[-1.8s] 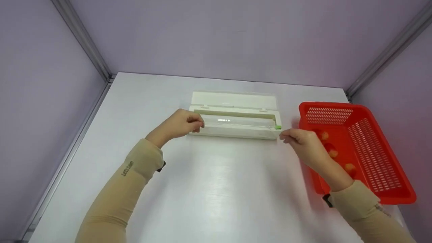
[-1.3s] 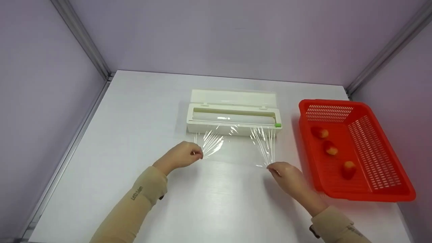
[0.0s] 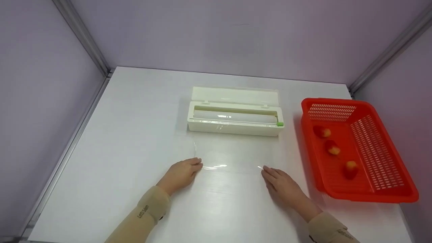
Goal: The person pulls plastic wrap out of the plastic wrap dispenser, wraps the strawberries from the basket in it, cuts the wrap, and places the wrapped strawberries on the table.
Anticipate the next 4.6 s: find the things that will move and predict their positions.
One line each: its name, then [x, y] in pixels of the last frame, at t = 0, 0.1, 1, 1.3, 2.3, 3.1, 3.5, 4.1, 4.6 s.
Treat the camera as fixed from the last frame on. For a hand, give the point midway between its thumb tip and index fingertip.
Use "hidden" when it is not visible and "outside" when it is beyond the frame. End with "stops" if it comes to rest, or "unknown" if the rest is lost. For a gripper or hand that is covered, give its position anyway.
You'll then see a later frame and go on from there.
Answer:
red and yellow strawberry: [350, 169] [350, 169] [350, 169] [350, 169] [350, 169] [350, 169] [350, 169] [348, 167] [345, 159]
left hand: [201, 167] [200, 168] [195, 171] [192, 164] [214, 157] stops
right hand: [264, 175] [264, 175] [266, 179] [266, 180] [271, 181] [350, 145] [347, 154] [343, 163] [341, 155]

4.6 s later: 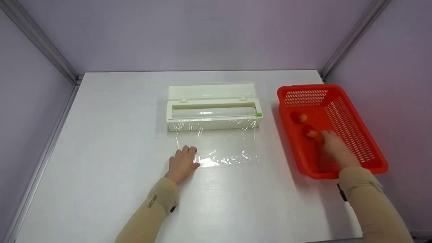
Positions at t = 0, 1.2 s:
right hand: [318, 138] [283, 120]

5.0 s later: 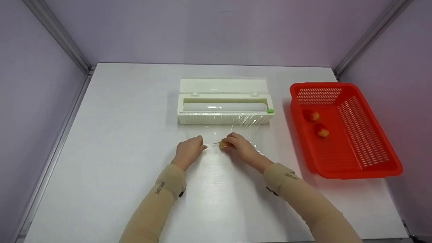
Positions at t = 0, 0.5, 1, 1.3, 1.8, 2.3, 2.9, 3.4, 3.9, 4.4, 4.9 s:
left hand: [205, 145] [218, 137] [229, 140] [228, 139] stops
right hand: [223, 144] [226, 136] [232, 137] [248, 145] [253, 147] [258, 134] [259, 137] [257, 137] [258, 137] [249, 131] [229, 137]

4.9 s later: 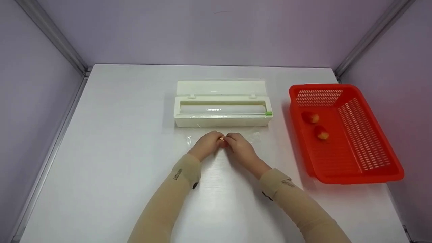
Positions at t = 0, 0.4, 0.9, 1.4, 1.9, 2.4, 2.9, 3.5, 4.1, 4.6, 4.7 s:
red and yellow strawberry: [223, 141] [224, 140] [225, 139] [224, 139] [224, 136] [226, 134] [227, 130] [228, 129] stops
clear plastic wrap sheet: [225, 132] [224, 131] [220, 131] [221, 132] [221, 130] [223, 127] [224, 124] stops
left hand: [226, 138] [216, 135] [197, 141] [186, 137] [198, 127] [223, 133] [223, 130] [224, 129] [224, 126] [221, 127] [214, 127]
right hand: [227, 140] [226, 139] [226, 139] [227, 137] [225, 132] [229, 134] [237, 131] [241, 126] [229, 127] stops

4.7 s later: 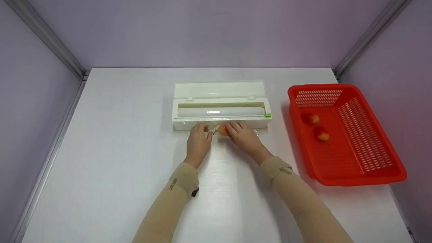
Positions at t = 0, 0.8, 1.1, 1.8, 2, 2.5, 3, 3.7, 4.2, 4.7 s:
clear plastic wrap sheet: [221, 124] [217, 126] [217, 125] [228, 123] [228, 125] [230, 126] [232, 126] [218, 126] stops
left hand: [213, 130] [184, 133] unknown
right hand: [228, 127] [226, 127] [226, 127] [239, 128] [253, 131] [267, 120] [261, 114] stops

